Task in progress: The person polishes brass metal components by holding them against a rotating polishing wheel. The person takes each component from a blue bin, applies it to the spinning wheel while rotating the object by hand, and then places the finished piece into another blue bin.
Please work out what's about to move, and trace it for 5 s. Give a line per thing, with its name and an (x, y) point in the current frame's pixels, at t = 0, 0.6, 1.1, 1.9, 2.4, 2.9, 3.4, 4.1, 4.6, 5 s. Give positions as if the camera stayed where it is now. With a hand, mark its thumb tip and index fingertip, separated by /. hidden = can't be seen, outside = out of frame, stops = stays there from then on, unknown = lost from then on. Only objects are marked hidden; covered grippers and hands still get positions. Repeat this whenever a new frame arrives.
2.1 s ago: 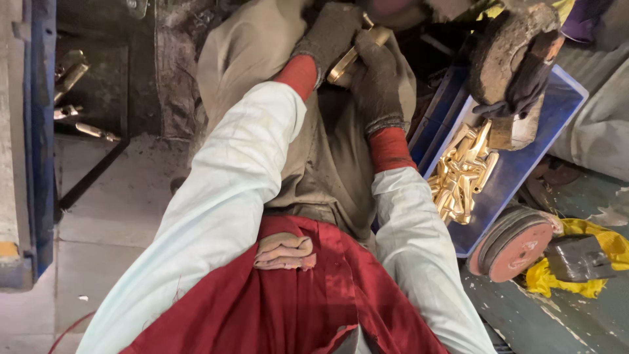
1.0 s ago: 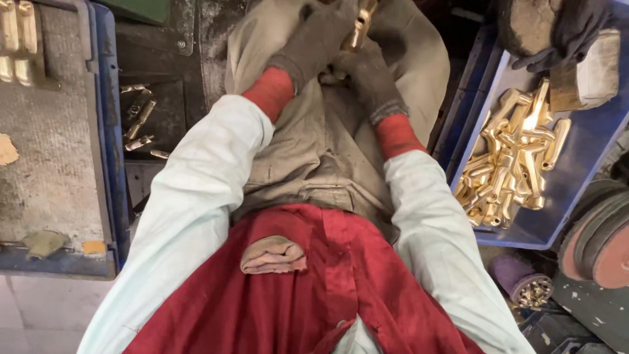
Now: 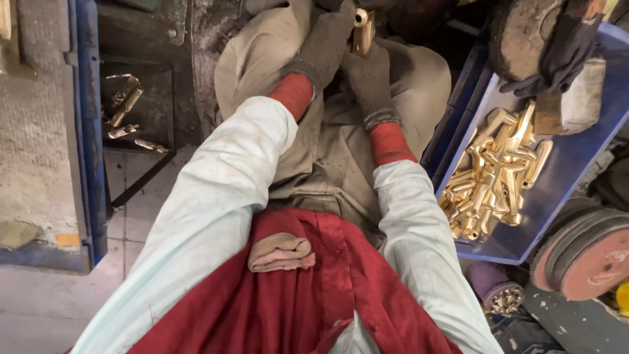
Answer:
brass lever handle: (363, 31) (361, 31) (360, 30) (340, 62) (363, 27) (363, 22) (363, 15) (351, 16) (341, 59) (355, 20)
left hand: (348, 25)/(350, 16) (346, 37)/(341, 25) (352, 45)/(343, 19) (329, 82)/(339, 42) (349, 17)/(355, 29) (348, 7)/(354, 27) (349, 0)/(352, 17) outside/(340, 14) (330, 78)/(335, 42) (346, 23)/(353, 14)
right hand: (343, 53)/(348, 51) (358, 58)/(368, 48) (364, 53)/(373, 35) (333, 86)/(337, 67) (362, 41)/(371, 32) (359, 41)/(360, 27) (346, 31)/(354, 29) (344, 31)/(346, 26) (375, 56)/(352, 59) (376, 15)/(357, 15)

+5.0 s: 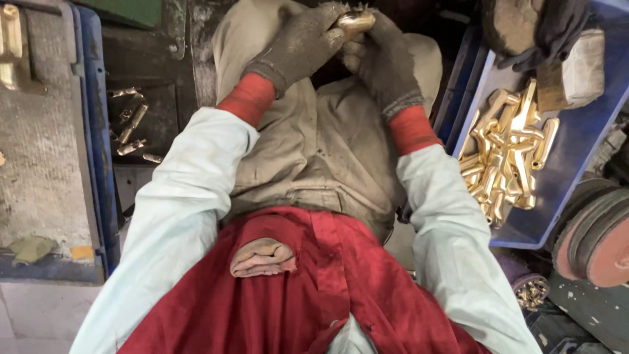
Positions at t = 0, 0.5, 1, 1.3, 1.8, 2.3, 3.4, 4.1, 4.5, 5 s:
brass lever handle: (355, 22) (353, 24) (347, 44) (345, 49) (352, 53) (349, 56) (337, 62) (359, 29) stops
left hand: (346, 26)/(352, 16) (351, 27)/(361, 23) (349, 32)/(360, 22) (347, 27)/(354, 23) (343, 25)/(347, 26) (339, 42)/(339, 29) (333, 92)/(344, 71) (363, 60)/(354, 58) (365, 59)/(352, 57) (366, 58)/(345, 59)
right hand: (375, 14)/(356, 17) (377, 14)/(359, 17) (375, 20)/(358, 26) (354, 34)/(354, 25) (366, 22)/(356, 21) (352, 30)/(347, 28) (354, 57)/(355, 42) (366, 36)/(360, 29) (366, 37)/(361, 25) (369, 37)/(365, 34)

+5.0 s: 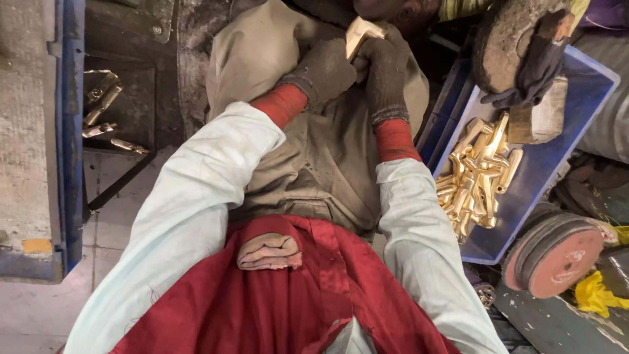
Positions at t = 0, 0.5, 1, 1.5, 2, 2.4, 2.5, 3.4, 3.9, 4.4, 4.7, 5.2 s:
brass lever handle: (360, 34) (358, 30) (354, 45) (365, 81) (367, 27) (360, 22) (361, 20) (356, 17) (361, 38) (328, 45) (339, 14) (333, 12)
orange polishing compound bar wrapped in a dark glove: (542, 61) (542, 61) (542, 61) (542, 61) (542, 61) (542, 61) (542, 61) (542, 61) (542, 61) (495, 76) (475, 82) (365, 58)
left hand: (363, 63)/(342, 62) (355, 64)/(333, 63) (326, 76)/(327, 71) (351, 85)/(363, 80) (356, 37)/(354, 28) (352, 54)/(343, 56) (353, 55)/(344, 61) (330, 36)/(326, 38) (337, 40)/(340, 32) (302, 14)/(312, 18) outside outside
right hand: (368, 43)/(364, 40) (369, 40)/(363, 37) (361, 57)/(358, 52) (341, 111)/(366, 71) (370, 42)/(370, 28) (363, 30)/(367, 29) (364, 27)/(363, 30) (353, 36)/(353, 40) (378, 39)/(377, 26) unknown

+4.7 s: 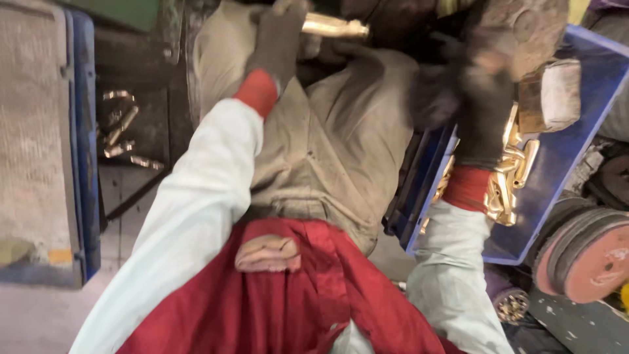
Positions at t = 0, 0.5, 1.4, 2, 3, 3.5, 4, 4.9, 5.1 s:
brass lever handle: (329, 27) (324, 25) (342, 27) (333, 33) (337, 28) (340, 23) (342, 31) (342, 25) (327, 46)
orange polishing compound bar wrapped in a dark glove: (462, 84) (358, 67) (537, 53) stops
left hand: (297, 11)/(305, 13) (296, 9)/(304, 13) (316, 5)/(323, 17) (316, 17)/(318, 24) (325, 32)/(321, 31) (323, 36)/(319, 32) (323, 38)/(319, 32) (328, 33)/(326, 21) (310, 64)/(315, 41)
right hand: (467, 72)/(465, 47) (372, 54)/(354, 52) (348, 48)/(353, 27) (336, 47)/(346, 35) (333, 40)/(333, 42) (332, 34)/(329, 25) (334, 34)/(330, 39) (337, 41)/(334, 45) (338, 59)/(340, 35)

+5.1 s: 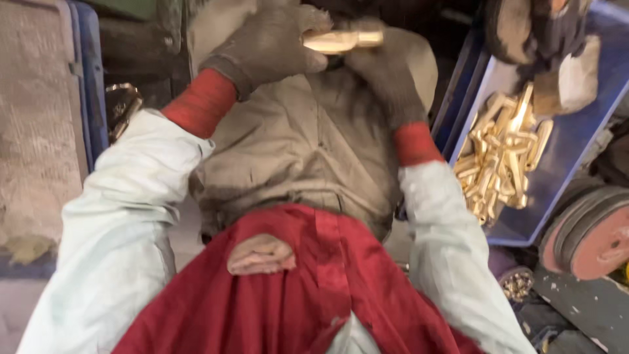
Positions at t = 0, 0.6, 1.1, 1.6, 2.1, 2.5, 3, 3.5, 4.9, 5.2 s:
brass lever handle: (340, 40) (343, 35) (355, 33) (351, 43) (345, 48) (367, 119) (357, 37) (355, 35) (347, 40) (341, 37)
left hand: (323, 58)/(328, 35) (334, 49)/(331, 35) (321, 55)/(316, 58) (339, 40)/(331, 63) (348, 41)/(334, 59) (301, 109)/(314, 77) (331, 30)/(342, 30) (346, 26)/(355, 32) (340, 26)/(351, 53) (331, 19)/(346, 48)
right hand: (350, 54)/(353, 30) (343, 49)/(342, 36) (355, 49)/(353, 43) (355, 51)/(354, 38) (358, 45)/(356, 35) (360, 134)/(348, 135) (401, 20)/(385, 23) (392, 14)/(382, 23) (385, 3)/(368, 17) (381, 3)/(366, 17)

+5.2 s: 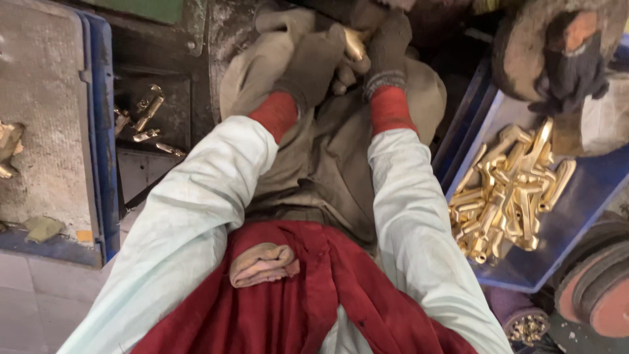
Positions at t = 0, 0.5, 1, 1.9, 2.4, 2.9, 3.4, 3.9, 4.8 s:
brass lever handle: (354, 42) (360, 40) (376, 63) (366, 60) (368, 61) (372, 68) (352, 115) (349, 126) hidden
left hand: (342, 25)/(356, 53) (350, 40)/(365, 62) (361, 64)/(370, 47) (366, 61)/(366, 53) (357, 62)/(360, 57) (359, 65)/(359, 64) (348, 98)/(372, 80) (366, 112)/(391, 77) unknown
right hand: (397, 9)/(382, 22) (406, 15)/(390, 28) (372, 85)/(392, 57) (382, 72)/(382, 72) (391, 69)/(389, 72) (392, 73)/(386, 75) (322, 164)/(314, 156) (314, 175)/(311, 155) (295, 117)/(290, 115)

